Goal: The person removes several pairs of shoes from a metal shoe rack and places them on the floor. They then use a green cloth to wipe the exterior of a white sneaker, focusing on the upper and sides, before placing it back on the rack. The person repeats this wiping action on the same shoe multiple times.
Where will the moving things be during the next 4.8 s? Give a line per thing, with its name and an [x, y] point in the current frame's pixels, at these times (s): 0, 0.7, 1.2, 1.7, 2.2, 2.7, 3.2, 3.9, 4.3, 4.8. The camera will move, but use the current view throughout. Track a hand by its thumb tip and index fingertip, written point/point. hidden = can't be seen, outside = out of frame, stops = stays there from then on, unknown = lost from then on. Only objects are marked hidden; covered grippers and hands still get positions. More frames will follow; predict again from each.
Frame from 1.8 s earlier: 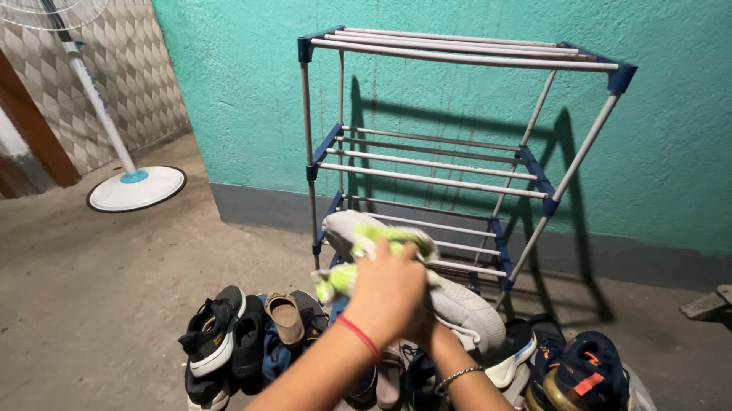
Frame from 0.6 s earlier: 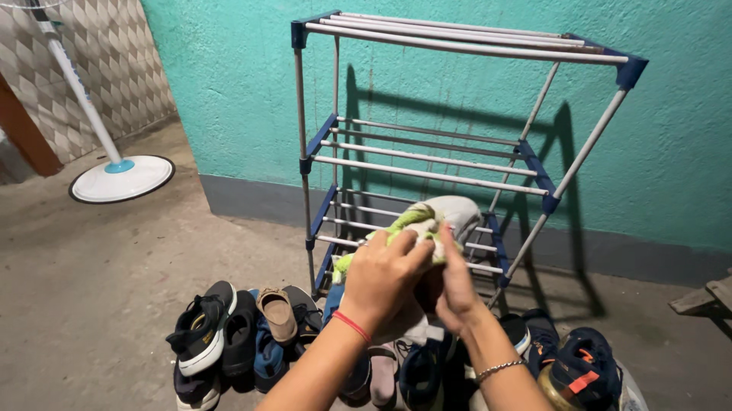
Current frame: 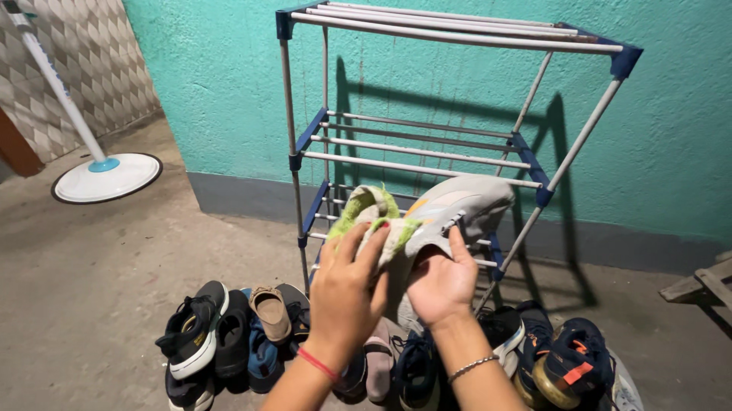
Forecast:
green and white cloth: [373, 219] [382, 219] [394, 236] [392, 265] [387, 280] [398, 351] [407, 318] [427, 260] [419, 262] [406, 273]
white sneaker with orange accents: [440, 223] [409, 247] [413, 248] [419, 235] [412, 233] [412, 262] [473, 260] [487, 257] [498, 241] [483, 267]
left hand: [382, 276]/[384, 234] [385, 240]/[375, 213] [386, 269]/[394, 234] [381, 311]/[396, 269] [391, 325]/[388, 285] [395, 309]/[393, 292] [409, 325]/[412, 291] [422, 278]/[421, 246] [414, 279]/[411, 229] [404, 295]/[402, 259]
right hand: [455, 226]/[421, 210] [424, 217]/[398, 217] [441, 221]/[421, 213] [451, 218]/[434, 209] [441, 221]/[425, 213] [400, 289]/[390, 261] [477, 316]/[468, 307] [520, 292]/[502, 270] [527, 279]/[515, 264] [516, 322]/[507, 307]

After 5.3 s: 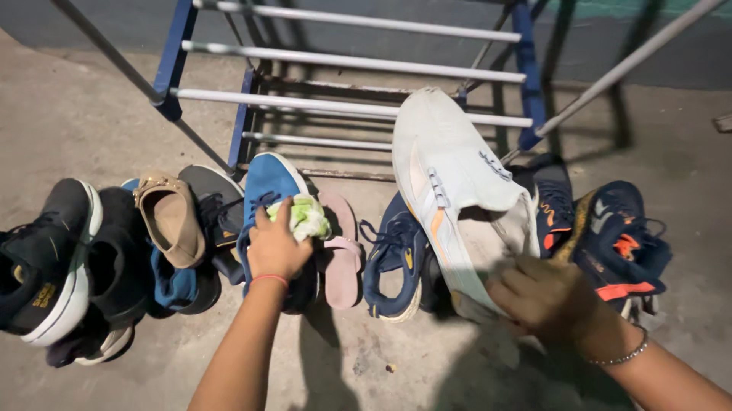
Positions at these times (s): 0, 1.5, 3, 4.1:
white sneaker with orange accents: [463, 205] [387, 115] [384, 125] [384, 125]
left hand: [309, 240]/[288, 198] [298, 227]/[281, 189] [292, 239]/[288, 202] [295, 254]/[303, 214]
right hand: [509, 311]/[498, 282] [365, 169]/[372, 151] [319, 263]/[328, 233] [588, 321]/[600, 315]

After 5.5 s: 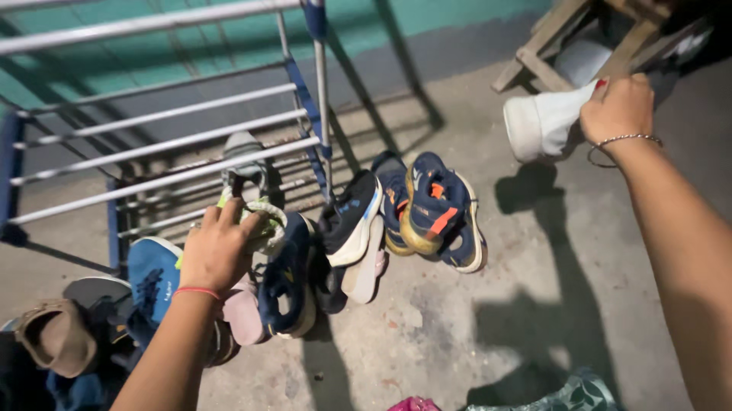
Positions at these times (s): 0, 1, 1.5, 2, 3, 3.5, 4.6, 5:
green and white cloth: [263, 226] [64, 295] [27, 279] [40, 266] [85, 214] [39, 179] [135, 229] [17, 196]
white sneaker with orange accents: [560, 120] [118, 327] [108, 259] [77, 232] [104, 280] [61, 271] [92, 312] [214, 256]
left hand: [248, 241]/[260, 218] [88, 285]/[143, 255] [123, 304]/[64, 255] [94, 281]/[70, 246] [88, 266]/[66, 214] [60, 242]/outside [146, 294]/[131, 222] [78, 253]/[31, 191]
right hand: [602, 86]/[608, 86] [43, 365]/[59, 324] [201, 189]/[174, 215] [188, 204]/[126, 185] [195, 201]/[106, 181] [140, 165]/[41, 159] [188, 211]/[69, 242] [175, 288]/[179, 287]

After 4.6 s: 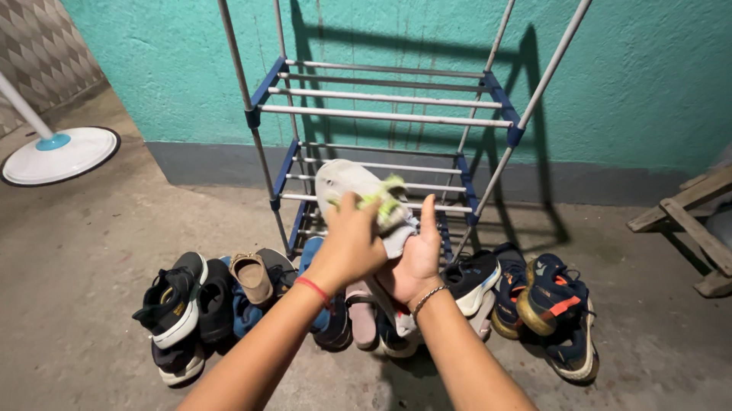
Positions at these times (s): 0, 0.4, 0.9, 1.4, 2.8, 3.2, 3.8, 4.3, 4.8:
green and white cloth: [381, 203] [340, 169] [344, 196] [352, 204] [367, 234] [345, 187] [359, 191] [364, 202] [375, 243]
white sneaker with orange accents: [372, 228] [394, 242] [412, 265] [415, 265] [381, 243] [376, 236] [380, 245] [384, 248] [402, 217]
left hand: [371, 240]/[378, 199] [349, 206]/[343, 169] [362, 225]/[366, 201] [373, 227]/[379, 214] [356, 277]/[364, 229] [333, 217]/[333, 173] [353, 224]/[362, 180] [357, 230]/[363, 191] [382, 272]/[364, 232]
right hand: [433, 196]/[367, 194] [364, 253]/[359, 256] [365, 276]/[362, 261] [367, 274]/[361, 254] [432, 214]/[389, 198] [411, 213]/[378, 198] [426, 209]/[377, 202] [442, 213]/[384, 203] [471, 203]/[410, 183]

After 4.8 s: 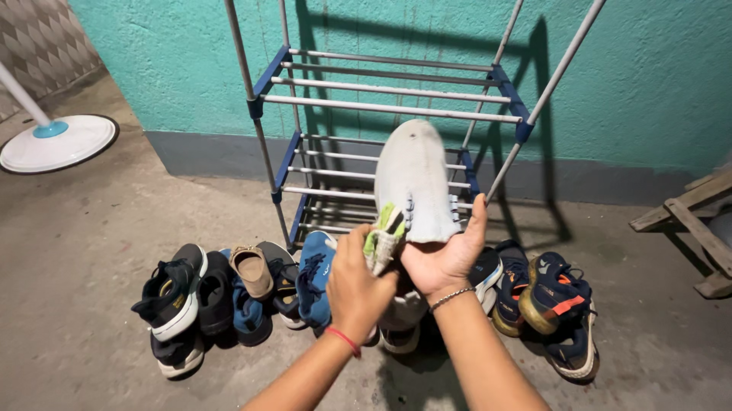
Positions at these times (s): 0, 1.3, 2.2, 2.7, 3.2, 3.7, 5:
green and white cloth: [384, 237] [402, 245] [368, 241] [385, 224] [365, 228] [405, 248] [395, 238]
white sneaker with orange accents: [412, 211] [422, 231] [452, 228] [425, 272] [426, 253] [408, 222] [412, 215]
left hand: [391, 268]/[373, 226] [392, 250]/[384, 241] [400, 274]/[411, 255] [375, 241]/[390, 226] [371, 252]/[390, 232] [402, 292]/[426, 250] [381, 270]/[396, 231]
right hand: [484, 198]/[421, 176] [454, 214]/[420, 205] [480, 217]/[442, 199] [431, 241]/[395, 245] [460, 235]/[412, 225] [454, 221]/[413, 215] [433, 215]/[401, 210]

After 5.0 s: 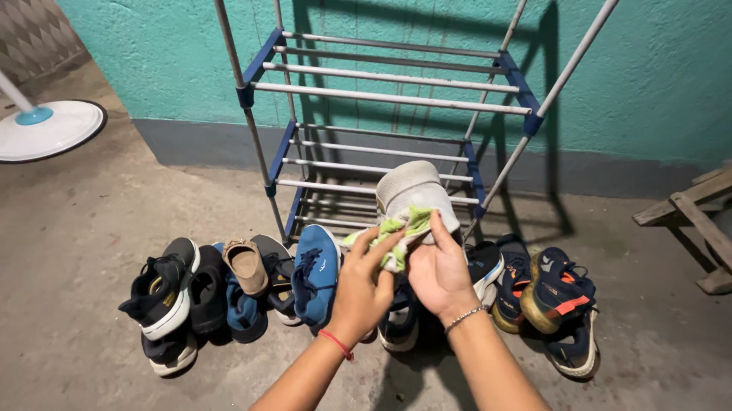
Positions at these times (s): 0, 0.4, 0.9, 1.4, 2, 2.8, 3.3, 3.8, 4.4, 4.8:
green and white cloth: [398, 236] [396, 208] [398, 196] [368, 254] [384, 226] [369, 199] [388, 204] [363, 182] [358, 176] [389, 210]
white sneaker with orange accents: [415, 211] [427, 211] [431, 207] [430, 200] [395, 258] [447, 235] [440, 227] [429, 230] [416, 237] [411, 241]
left hand: [383, 269]/[399, 229] [396, 251]/[410, 203] [394, 242]/[409, 187] [406, 285]/[389, 249] [395, 269]/[407, 254] [385, 242]/[400, 196] [394, 239]/[416, 190] [374, 221]/[386, 172] [365, 212]/[375, 162] [402, 253]/[428, 204]
right hand: [437, 212]/[404, 207] [434, 212]/[407, 202] [451, 200]/[416, 184] [484, 189]/[447, 164] [426, 218]/[397, 229] [404, 269]/[405, 247] [403, 275]/[403, 253] [395, 276]/[401, 248] [501, 230]/[419, 210] [504, 226]/[419, 205]

